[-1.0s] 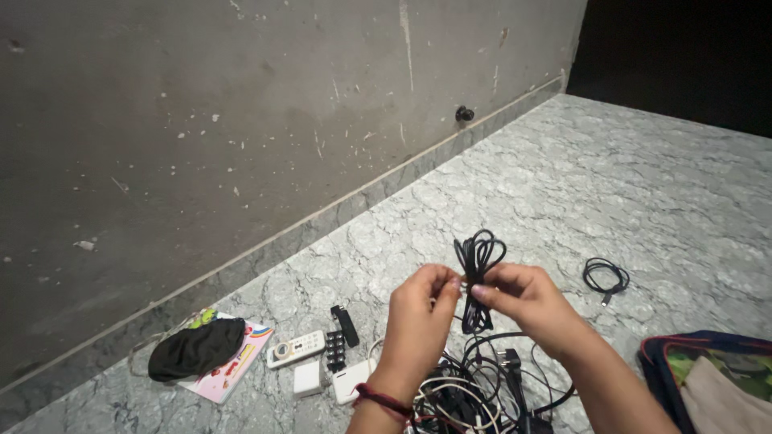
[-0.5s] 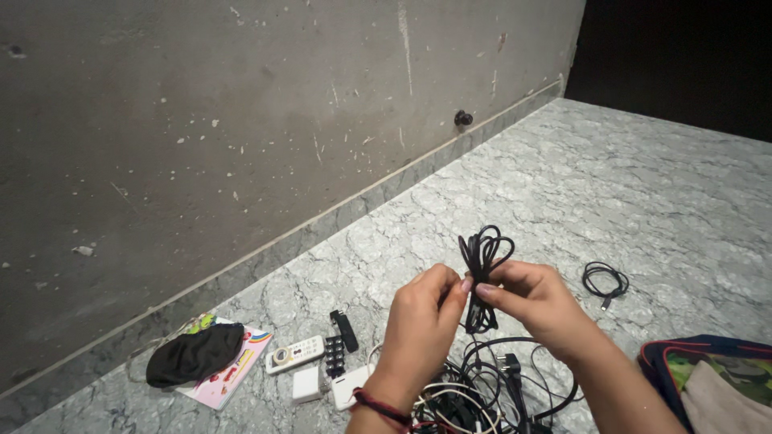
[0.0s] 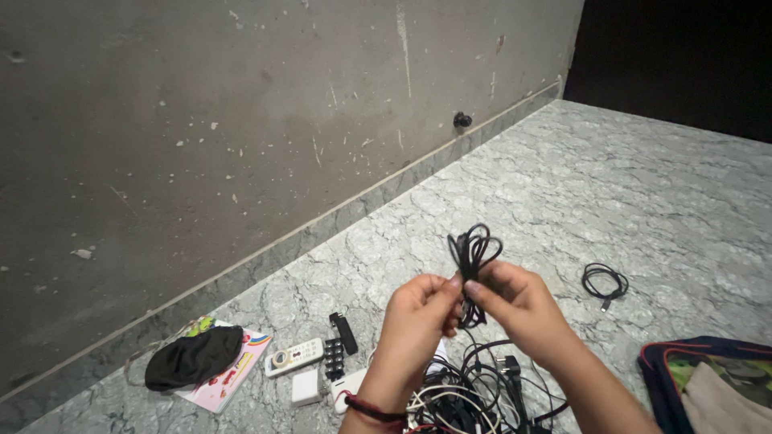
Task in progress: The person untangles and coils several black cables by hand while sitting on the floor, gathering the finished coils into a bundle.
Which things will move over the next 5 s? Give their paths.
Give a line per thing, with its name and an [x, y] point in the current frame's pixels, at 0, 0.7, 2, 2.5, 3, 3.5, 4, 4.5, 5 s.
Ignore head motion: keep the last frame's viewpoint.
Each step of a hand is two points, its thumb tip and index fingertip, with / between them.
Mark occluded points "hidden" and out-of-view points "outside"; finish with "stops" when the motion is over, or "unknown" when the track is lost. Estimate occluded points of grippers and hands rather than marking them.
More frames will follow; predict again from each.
tied black cable bundle: [470, 275] [459, 293] [455, 292] [453, 281] [454, 286] [460, 281] [454, 289] [453, 279] [457, 275]
left hand: [456, 280]/[458, 298] [433, 269]/[431, 257] [443, 321]/[433, 254] [426, 290]/[431, 275] [416, 280]/[406, 248] [423, 283]/[433, 269] [418, 284]/[431, 284] [439, 304]/[424, 256] [432, 283]/[437, 269]
right hand: [470, 290]/[468, 287] [469, 324]/[457, 288] [490, 298]/[472, 275] [492, 295]/[478, 262] [493, 286]/[477, 272] [493, 282]/[476, 256] [482, 284]/[470, 273] [492, 282]/[475, 265] [494, 276]/[481, 262]

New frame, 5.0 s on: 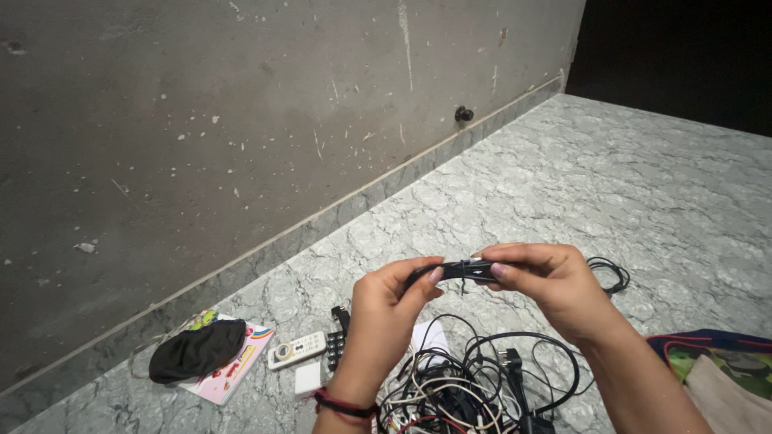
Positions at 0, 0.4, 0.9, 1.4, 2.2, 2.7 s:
tied black cable bundle: [462, 269] [464, 269] [463, 267] [471, 271] [472, 288] [462, 271]
left hand: [437, 276]/[442, 263] [441, 276]/[432, 247] [426, 261]/[440, 260] [443, 278]/[439, 255] [464, 296]/[459, 270] [445, 277]/[440, 286]

